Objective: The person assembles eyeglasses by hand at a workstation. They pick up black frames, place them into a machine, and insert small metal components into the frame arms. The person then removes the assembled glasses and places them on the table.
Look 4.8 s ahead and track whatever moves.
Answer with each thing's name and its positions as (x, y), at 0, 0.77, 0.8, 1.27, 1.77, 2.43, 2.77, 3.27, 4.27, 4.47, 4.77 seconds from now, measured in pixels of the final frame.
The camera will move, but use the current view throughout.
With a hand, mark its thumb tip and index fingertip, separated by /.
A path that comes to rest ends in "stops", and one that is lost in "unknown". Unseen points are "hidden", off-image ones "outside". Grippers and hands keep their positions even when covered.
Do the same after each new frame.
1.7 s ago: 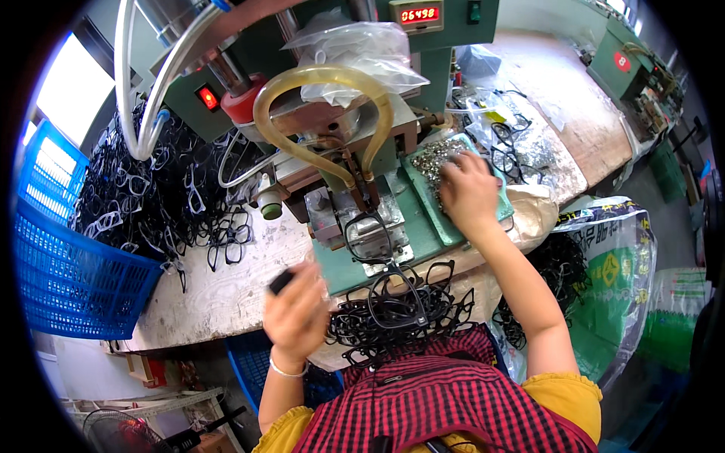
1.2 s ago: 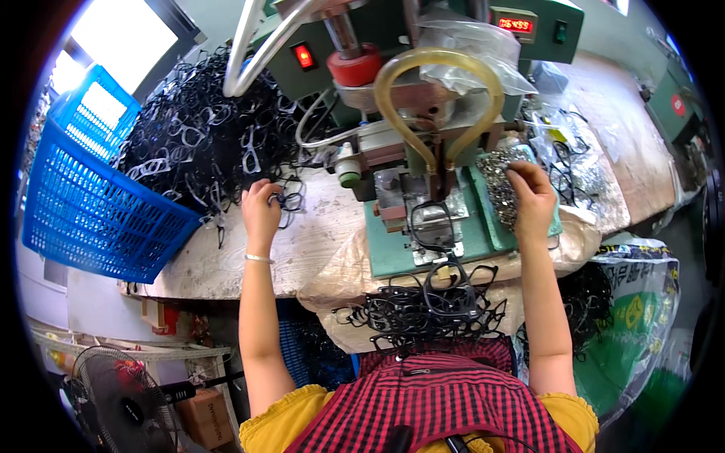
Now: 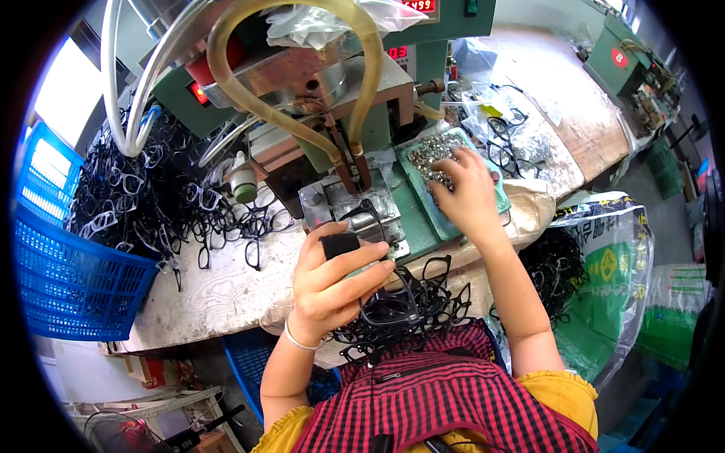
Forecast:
black eyeglass frame: (253, 242) (253, 242) (253, 242) (247, 237) (264, 264) (384, 262) (385, 264) (384, 263) (384, 263) (384, 263) hidden
left hand: (386, 277)/(391, 265) (218, 274)/(215, 266) (212, 269)/(212, 262) (257, 234)/(245, 241) (248, 241)/(256, 255) (382, 275)/(386, 262) (383, 271)/(382, 262) (303, 289)/(284, 266) (259, 238)/(260, 230) (218, 228)/(217, 221) (243, 226)/(243, 234)
right hand: (438, 182)/(441, 165) (475, 169)/(475, 167) (470, 167)/(471, 165) (473, 187)/(474, 179) (382, 194)/(386, 169) (445, 178)/(447, 170) (456, 165)/(461, 164) (376, 166)/(374, 163) (381, 194)/(388, 163) (372, 196)/(379, 159) (388, 213)/(380, 167)

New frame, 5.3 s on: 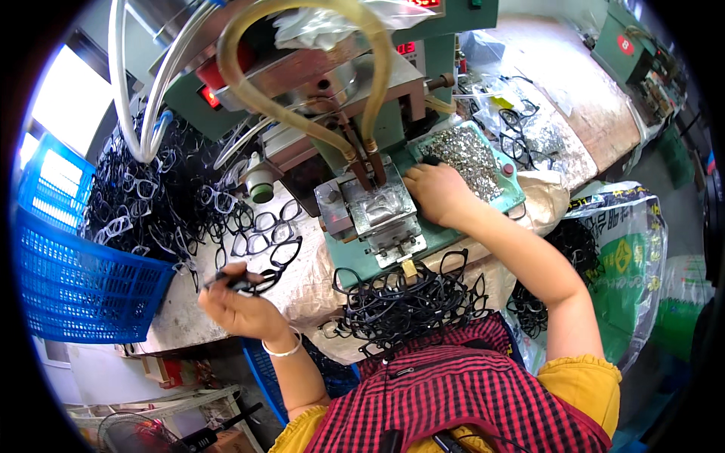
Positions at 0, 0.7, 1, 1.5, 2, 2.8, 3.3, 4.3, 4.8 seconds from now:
black eyeglass frame: (270, 270) (396, 367) (422, 294) (397, 262) (397, 262) (397, 262) hidden hidden hidden
black eyeglass frame: hidden hidden hidden hidden hidden (390, 293) (357, 346) (402, 271) (401, 269)
left hand: (214, 288)/(232, 271) (398, 368)/(374, 362) (427, 305)/(416, 313) (408, 271)/(396, 268) (394, 288)/(359, 259) (336, 255)/(429, 280) (362, 348)/(370, 326) (393, 274)/(400, 265) (224, 239)/(222, 239)
right hand: (420, 191)/(405, 181) (477, 190)/(482, 184) (470, 173)/(476, 170) (448, 180)/(447, 173) (479, 162)/(477, 155) (404, 186)/(403, 163) (391, 210)/(389, 160) (422, 174)/(421, 173) (440, 166)/(440, 156)

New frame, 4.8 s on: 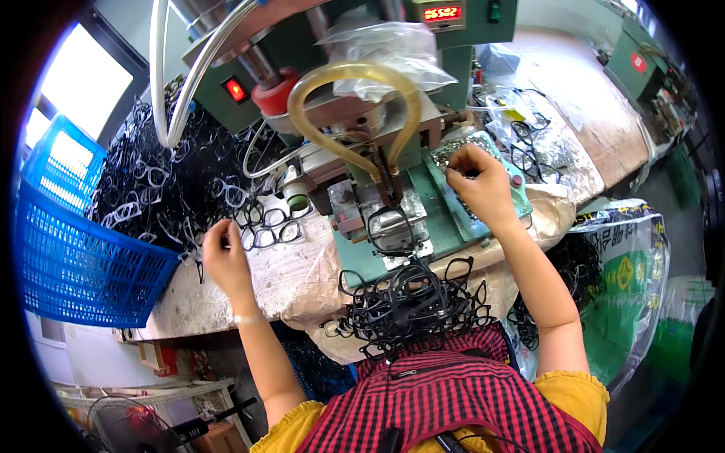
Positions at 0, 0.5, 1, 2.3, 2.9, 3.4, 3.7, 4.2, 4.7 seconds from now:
black eyeglass frame: (276, 234) (287, 249) (289, 251) (411, 263) (411, 263) (411, 263) hidden hidden hidden
black eyeglass frame: (285, 213) (285, 213) (285, 213) (285, 213) (297, 240) (281, 217) (389, 300) (396, 265) (399, 266)
left hand: (234, 231)/(232, 231) (284, 238)/(272, 252) (290, 236)/(275, 250) (284, 254)/(270, 240) (291, 228)/(290, 234) (260, 217)/(260, 214) (362, 282)/(364, 281) (395, 276)/(395, 273) (285, 267)/(275, 255)
right hand: (451, 174)/(452, 164) (455, 195)/(452, 186) (395, 200)/(405, 158) (453, 177)/(455, 170) (461, 200)/(460, 193) (397, 197)/(409, 155) (418, 206)/(419, 156) (430, 200)/(426, 194) (438, 179)/(441, 171)

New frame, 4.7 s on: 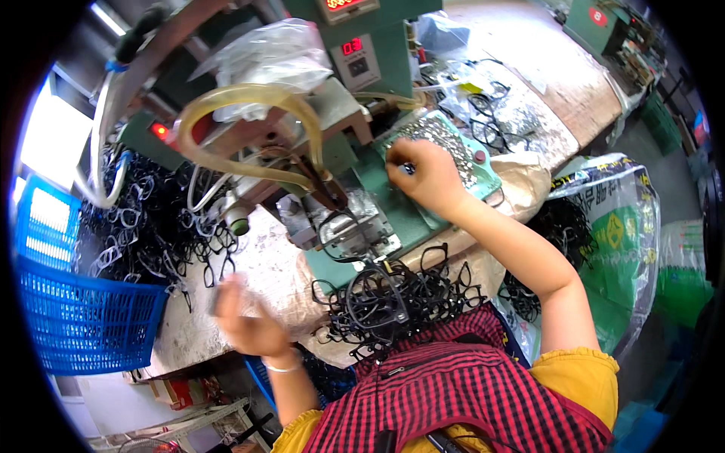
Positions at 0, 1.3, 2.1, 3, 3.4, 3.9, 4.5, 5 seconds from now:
black eyeglass frame: hidden (230, 292) (366, 265) (367, 266) (367, 266) hidden hidden hidden
black eyeglass frame: hidden hidden hidden (231, 250) (236, 271) (243, 291) (240, 298) (245, 278)
left hand: (253, 289)/(239, 279) (254, 270)/(264, 264) (375, 275)/(370, 264) (238, 260)/(232, 261) (215, 248)/(223, 237) (207, 276)/(244, 273) (216, 277)/(237, 269) (213, 270)/(238, 257)
right hand: (393, 169)/(394, 160) (352, 212)/(344, 167) (390, 187)/(393, 183) (404, 183)/(400, 173) (345, 198)/(352, 161) (331, 208)/(337, 159) (455, 159)/(450, 156) (353, 198)/(351, 170)

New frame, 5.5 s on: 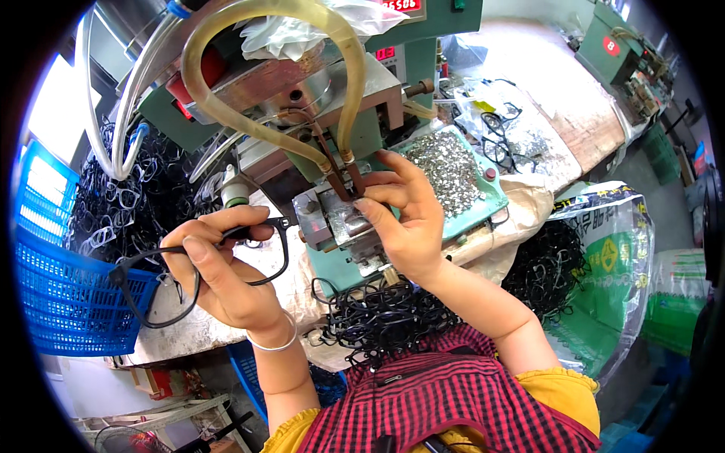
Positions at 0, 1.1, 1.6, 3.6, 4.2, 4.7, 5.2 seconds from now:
black eyeglass frame: (204, 266) (382, 264) (385, 266) hidden hidden hidden hidden
clear gray eyeglass frame: hidden hidden hidden (370, 285) (388, 267) (434, 313) (434, 313)
black eyeglass frame: (240, 239) (240, 239) (240, 239) (240, 239) (240, 239) (240, 239) (250, 271)
left hand: (181, 240)/(214, 227) (372, 247)/(398, 265) (210, 246)/(213, 244) (374, 288)/(371, 277) (386, 292)/(386, 273) (217, 229)/(213, 230) (252, 261)/(241, 268)
right hand: (362, 205)/(379, 154) (412, 199)/(406, 197) (401, 188)/(404, 189) (399, 195)/(398, 160) (398, 180)/(398, 179) (419, 167)/(418, 160) (434, 204)/(432, 195)

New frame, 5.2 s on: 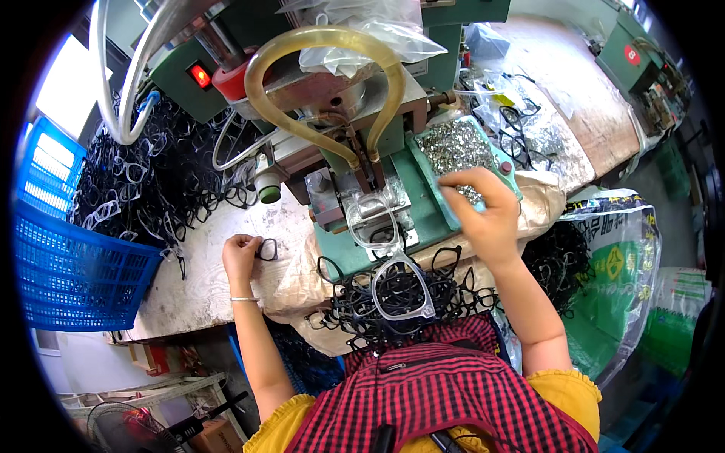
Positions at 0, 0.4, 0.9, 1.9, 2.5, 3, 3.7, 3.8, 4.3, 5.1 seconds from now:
black eyeglass frame: (256, 248) (259, 252) (245, 247) (393, 250) (393, 250) (393, 250) hidden hidden hidden hidden
black eyeglass frame: hidden hidden hidden hidden (241, 201) (248, 233) (395, 252) stops
left hand: (258, 238)/(247, 245) (256, 246)/(248, 253) (231, 250)/(234, 250) (332, 284)/(315, 276) (243, 200)/(243, 193) (254, 231)/(255, 220) (397, 263)/(403, 253) (398, 263)/(404, 252) (292, 295)/(286, 277) (250, 227)/(251, 217)
right hand: (450, 192)/(449, 183) (387, 183)/(399, 148) (472, 214)/(478, 186) (488, 143)/(489, 136) (485, 169)/(483, 161) (393, 181)/(400, 148) (463, 170)/(466, 159) (464, 171)/(466, 165) (466, 168)/(464, 161) (452, 182)/(446, 171)

